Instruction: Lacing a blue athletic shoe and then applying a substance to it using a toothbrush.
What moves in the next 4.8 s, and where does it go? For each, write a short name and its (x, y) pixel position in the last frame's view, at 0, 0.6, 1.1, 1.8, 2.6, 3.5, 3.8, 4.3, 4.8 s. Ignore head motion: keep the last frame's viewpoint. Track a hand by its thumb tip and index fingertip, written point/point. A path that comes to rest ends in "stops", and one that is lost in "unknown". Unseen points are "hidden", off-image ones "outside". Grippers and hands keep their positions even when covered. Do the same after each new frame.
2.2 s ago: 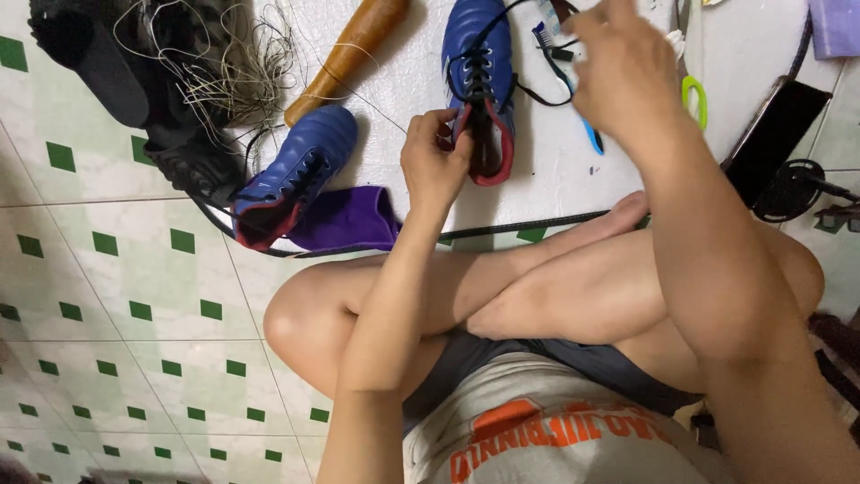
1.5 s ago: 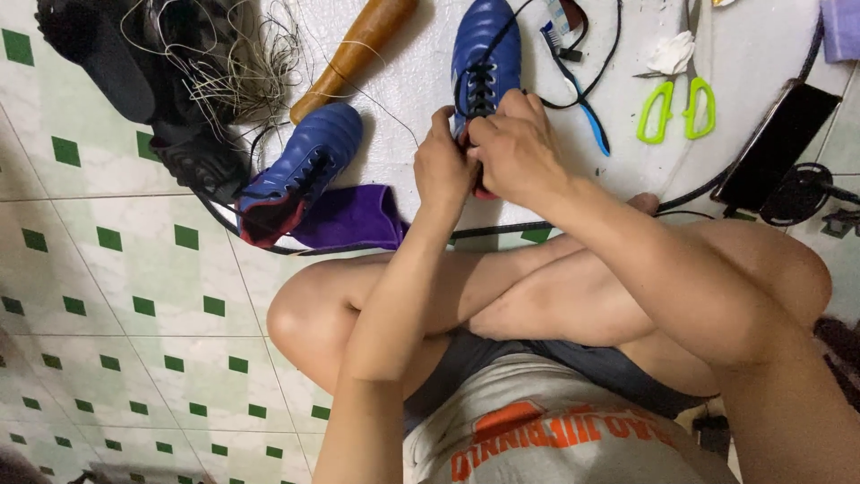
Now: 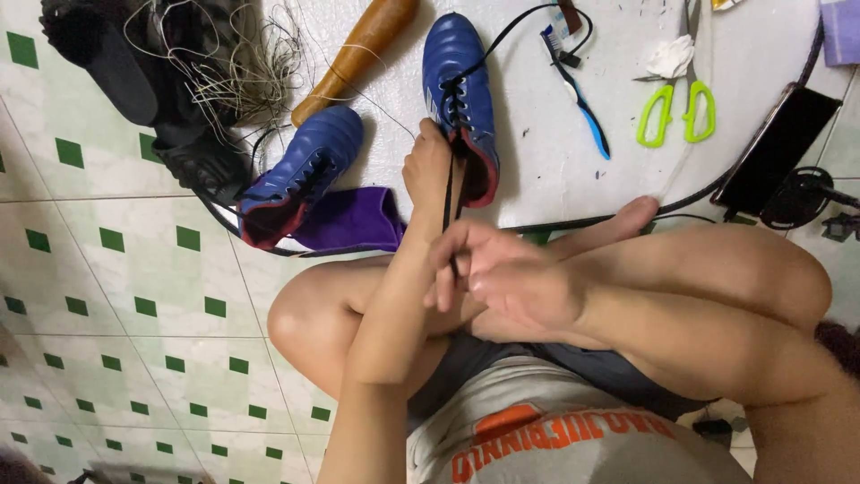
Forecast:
blue athletic shoe with red lining: (461, 105) (464, 100) (461, 96) (464, 94) (476, 91) (472, 87) (473, 87) (482, 92) (480, 97)
black shoelace: (453, 161) (459, 105) (459, 105) (459, 105) (459, 105) (482, 90) stops
left hand: (450, 143)/(434, 137) (466, 154)/(438, 138) (479, 149)/(472, 137) (486, 157)/(474, 154) (442, 136)/(435, 120) (465, 148)/(455, 104) (463, 147)/(460, 104) (474, 143)/(478, 107) (468, 132)/(470, 126)
right hand: (476, 284)/(430, 258) (490, 297)/(485, 263) (500, 140)/(513, 129) (503, 133)/(512, 130) (525, 112)/(534, 112) (493, 109)/(479, 97) (487, 106)/(490, 112) (501, 104)/(494, 96) (496, 145)/(505, 102)

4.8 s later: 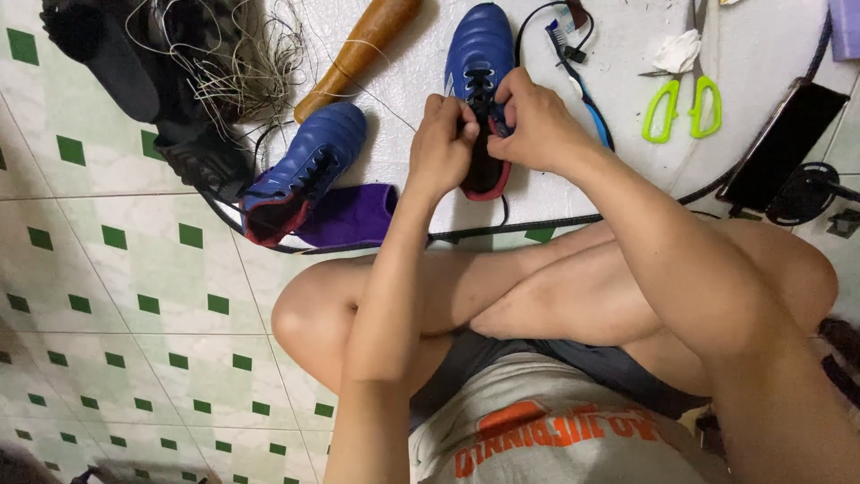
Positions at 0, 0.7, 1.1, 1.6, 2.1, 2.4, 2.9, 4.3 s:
blue athletic shoe with red lining: (481, 94) (484, 98) (491, 89) (500, 90) (489, 93) (480, 90) (451, 85) (495, 96)
black shoelace: (481, 89) (487, 95) (491, 87) (501, 94) (517, 112) (524, 112) (560, 77) (499, 105)
left hand: (469, 130)/(470, 124) (475, 148)/(469, 116) (462, 135)/(440, 103) (469, 132)/(439, 113) (454, 125)/(421, 113) (443, 128)/(414, 114) (425, 123)/(403, 117) (476, 134)/(456, 129)
right hand: (496, 143)/(506, 99) (509, 116)/(502, 116) (511, 111)/(503, 110) (509, 112)/(506, 93) (546, 108)/(544, 110) (588, 107)/(560, 111) (744, 44)/(707, 50) (510, 131)/(532, 131)

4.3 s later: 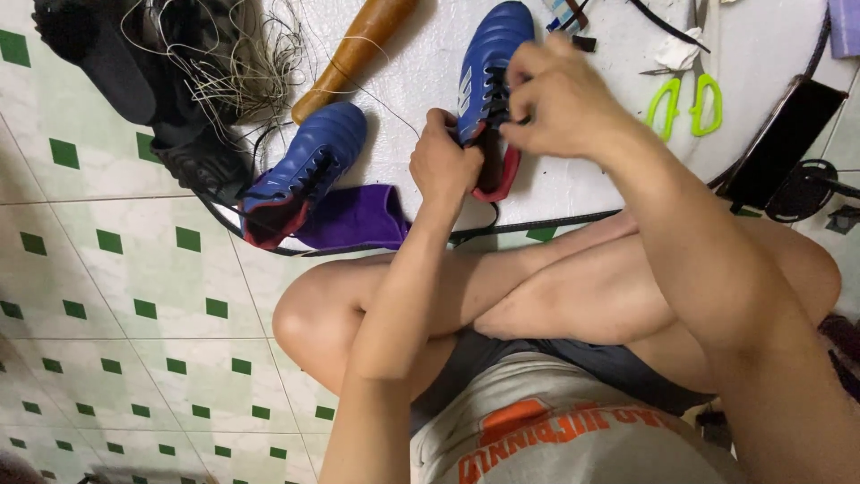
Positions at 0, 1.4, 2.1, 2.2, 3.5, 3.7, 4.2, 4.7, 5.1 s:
blue athletic shoe with red lining: (492, 94) (497, 97) (478, 96) (485, 96) (489, 92) (489, 94) (487, 96) (479, 96) (482, 111)
black shoelace: (497, 102) (528, 125) (538, 123) (547, 127) (534, 75) (534, 75) (534, 75) (511, 82) (511, 89)
left hand: (474, 132)/(453, 128) (464, 140)/(454, 129) (449, 140)/(440, 129) (452, 143)/(443, 127) (459, 126)/(450, 116) (470, 141)/(464, 94) (480, 115)/(481, 98) (462, 108)/(470, 112) (483, 114)/(468, 142)
right hand: (509, 129)/(530, 128) (608, 145)/(583, 147) (642, 160)/(624, 172) (674, 179)/(675, 187) (536, 101)/(548, 108) (520, 129)/(548, 129) (515, 149)/(538, 129) (513, 135)/(530, 130) (519, 142)/(525, 128)

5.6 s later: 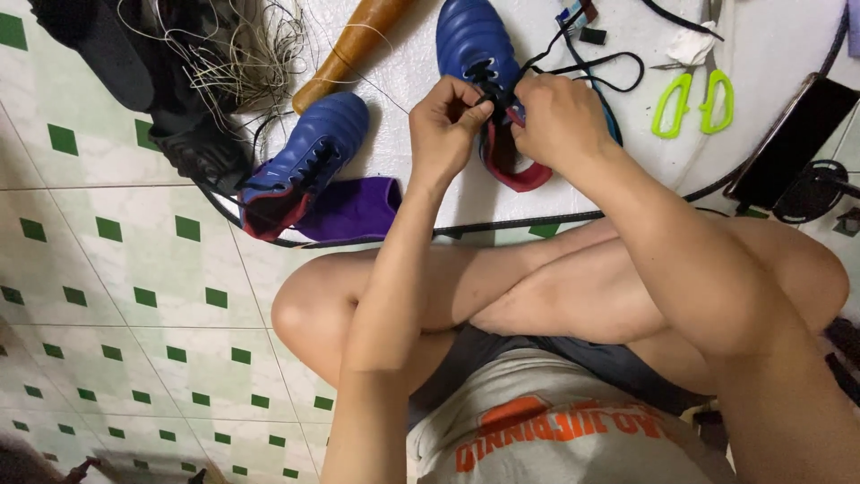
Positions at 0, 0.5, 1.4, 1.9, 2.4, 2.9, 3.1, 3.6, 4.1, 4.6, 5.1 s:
blue athletic shoe with red lining: (489, 89) (502, 83) (506, 84) (516, 85) (515, 88) (503, 90) (504, 92) (509, 99) (505, 93) (487, 91) (484, 90)
black shoelace: (504, 83) (494, 91) (481, 107) (456, 90) (456, 90) (500, 83) (499, 85) (502, 107) (504, 98) (520, 97) (540, 102)
left hand: (484, 110)/(478, 110) (469, 116)/(461, 131) (415, 150)/(443, 146) (343, 144)/(316, 149) (477, 124)/(471, 102) (488, 136)/(462, 91) (492, 138)/(467, 94) (493, 142)/(468, 104) (481, 130)/(457, 96) (467, 131)/(445, 100) (463, 132)/(443, 102)
right hand: (525, 122)/(529, 100) (556, 102)/(549, 84) (554, 106)/(550, 87) (550, 124)/(563, 106) (566, 110)/(580, 105) (528, 100)/(527, 87) (520, 97)/(517, 82) (525, 106)/(534, 114) (529, 102)/(551, 118) (613, 107)/(630, 135) (693, 115)/(673, 144)

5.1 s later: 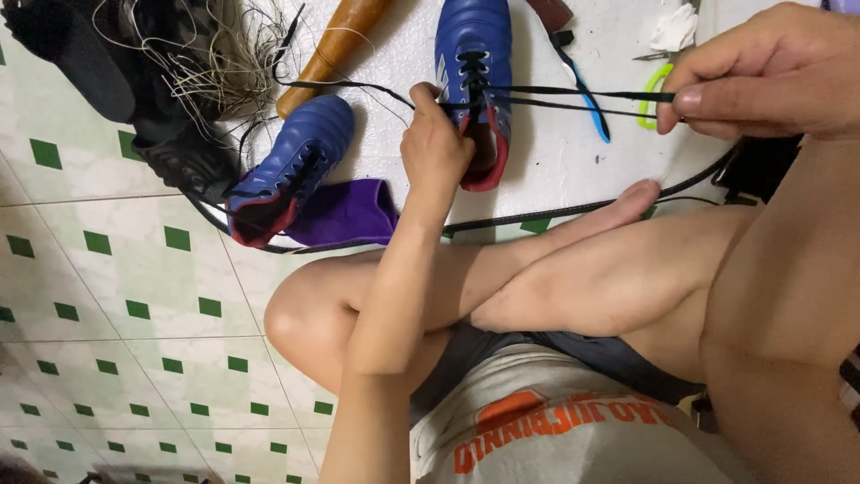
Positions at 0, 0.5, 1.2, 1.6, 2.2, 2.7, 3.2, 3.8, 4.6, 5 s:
blue athletic shoe with red lining: (474, 83) (459, 78) (476, 79) (474, 79) (477, 84) (478, 88) (476, 94) (482, 103) (490, 86) (496, 84)
black shoelace: (531, 94) (513, 54) (496, 67) (472, 67) (473, 81) (475, 85) (471, 88) (473, 89) (445, 93) (439, 100)
left hand: (454, 127)/(432, 97) (451, 128)/(427, 97) (434, 126)/(434, 102) (484, 125)/(436, 72) (431, 88)/(428, 77) (452, 100)/(462, 95) (441, 83)/(449, 84) (460, 85)/(465, 108) (373, 59)/(425, 79) (312, 103)/(397, 93)
right hand: (688, 103)/(668, 133) (703, 58)/(690, 61) (529, 98)/(543, 53) (500, 77)/(479, 66) (502, 93)/(502, 96) (504, 129)/(514, 63) (509, 128)/(511, 79) (509, 115)/(526, 65) (524, 109)/(543, 34) (529, 112)/(546, 32)

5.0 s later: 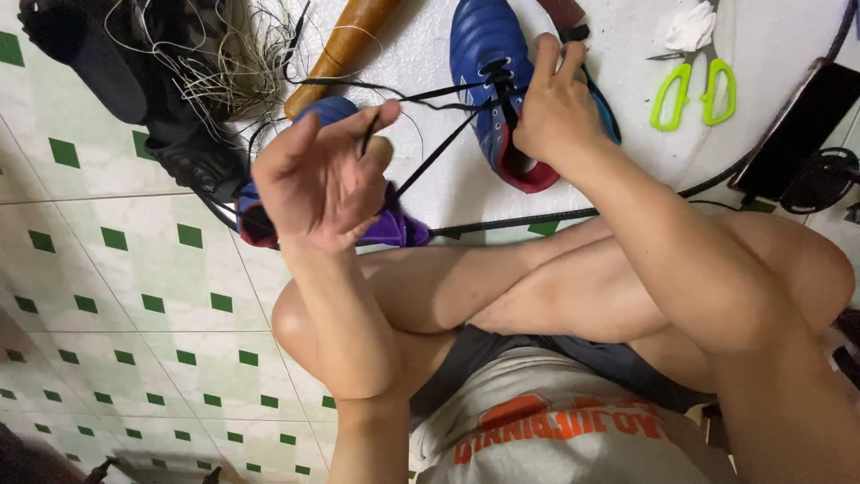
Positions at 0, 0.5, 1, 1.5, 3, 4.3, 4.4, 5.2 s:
blue athletic shoe with red lining: (499, 89) (510, 87) (510, 85) (501, 91) (522, 99) (487, 90) stops
black shoelace: (441, 105) (448, 82) (468, 71) (471, 80) (487, 88) (540, 91) (546, 88) (500, 73)
left hand: (306, 122)/(391, 111) (166, 224)/(151, 175) (504, 143)/(479, 95) (493, 145)/(471, 88) (492, 136)/(464, 77) (460, 135)/(417, 69) (460, 131)/(418, 68) (481, 132)/(465, 100)
right hand: (533, 117)/(550, 36) (540, 125)/(560, 45) (520, 81)/(517, 75) (519, 90)/(518, 90) (527, 90)/(540, 113) (669, 109)/(638, 130) (681, 97)/(653, 131) (521, 124)/(529, 62)

